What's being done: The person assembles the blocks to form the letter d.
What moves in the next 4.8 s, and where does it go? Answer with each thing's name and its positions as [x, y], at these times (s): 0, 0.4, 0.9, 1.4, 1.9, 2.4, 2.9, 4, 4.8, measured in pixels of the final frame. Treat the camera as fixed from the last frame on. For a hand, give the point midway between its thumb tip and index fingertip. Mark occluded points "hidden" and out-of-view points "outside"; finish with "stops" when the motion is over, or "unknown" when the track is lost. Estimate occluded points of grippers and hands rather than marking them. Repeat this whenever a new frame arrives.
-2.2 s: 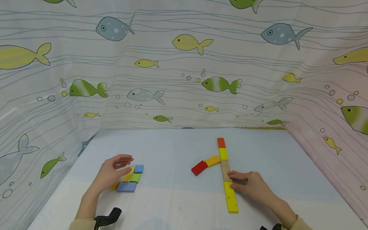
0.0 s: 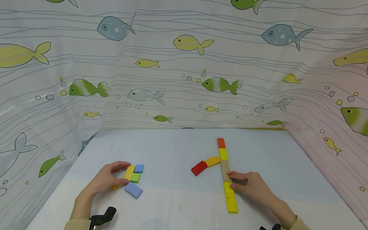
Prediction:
pale yellow rectangular block: [129, 172] [129, 171] [128, 169] [130, 167] [134, 166] [148, 169] [170, 179] [187, 184] [189, 181]
left hand: [127, 173] [125, 172] [124, 170] [125, 168] [130, 166] [144, 169] [167, 181] [183, 183] [182, 183]

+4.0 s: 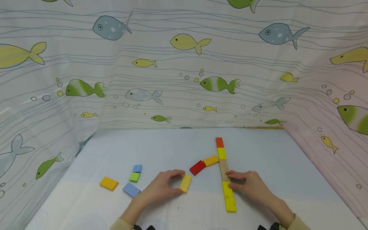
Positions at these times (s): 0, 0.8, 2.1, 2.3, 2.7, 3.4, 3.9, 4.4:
left hand: [181, 183] [180, 183] [152, 167] [141, 164] [131, 162] [108, 176] [103, 183] [103, 184]

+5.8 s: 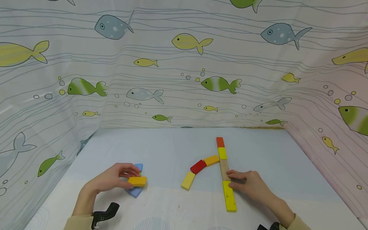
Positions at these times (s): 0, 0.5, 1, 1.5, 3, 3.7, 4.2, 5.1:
orange rectangular block: [137, 181] [149, 185] [169, 190] [188, 197] [193, 201] stops
left hand: [133, 180] [144, 185] [164, 190] [185, 198] [188, 200] [187, 197] [185, 196] [156, 176]

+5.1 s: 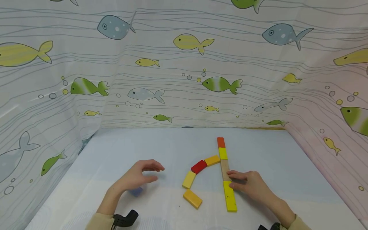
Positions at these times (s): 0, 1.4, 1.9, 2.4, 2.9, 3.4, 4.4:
blue rectangular block: [136, 191] [136, 191] [134, 188] [136, 188] [139, 189] [153, 190] [194, 204]
left hand: [157, 175] [124, 184] [126, 185] [128, 185] [131, 185] [144, 187] [186, 200]

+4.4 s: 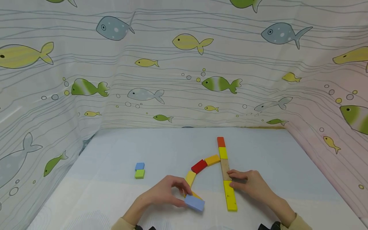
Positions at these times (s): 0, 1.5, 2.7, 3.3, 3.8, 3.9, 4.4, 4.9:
blue rectangular block: [194, 203] [208, 210] stops
left hand: [186, 199] [202, 209] [168, 179] [142, 164] [134, 166] stops

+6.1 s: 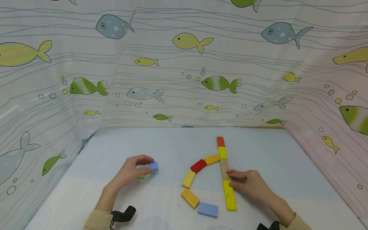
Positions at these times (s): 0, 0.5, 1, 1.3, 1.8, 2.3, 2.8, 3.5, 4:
small blue square block: [154, 166] [177, 177] [197, 191] [210, 201] [222, 209] [223, 213] stops
left hand: [149, 167] [173, 178] [196, 193] [209, 202] [221, 211] [222, 215] [222, 215] [218, 208] [203, 193]

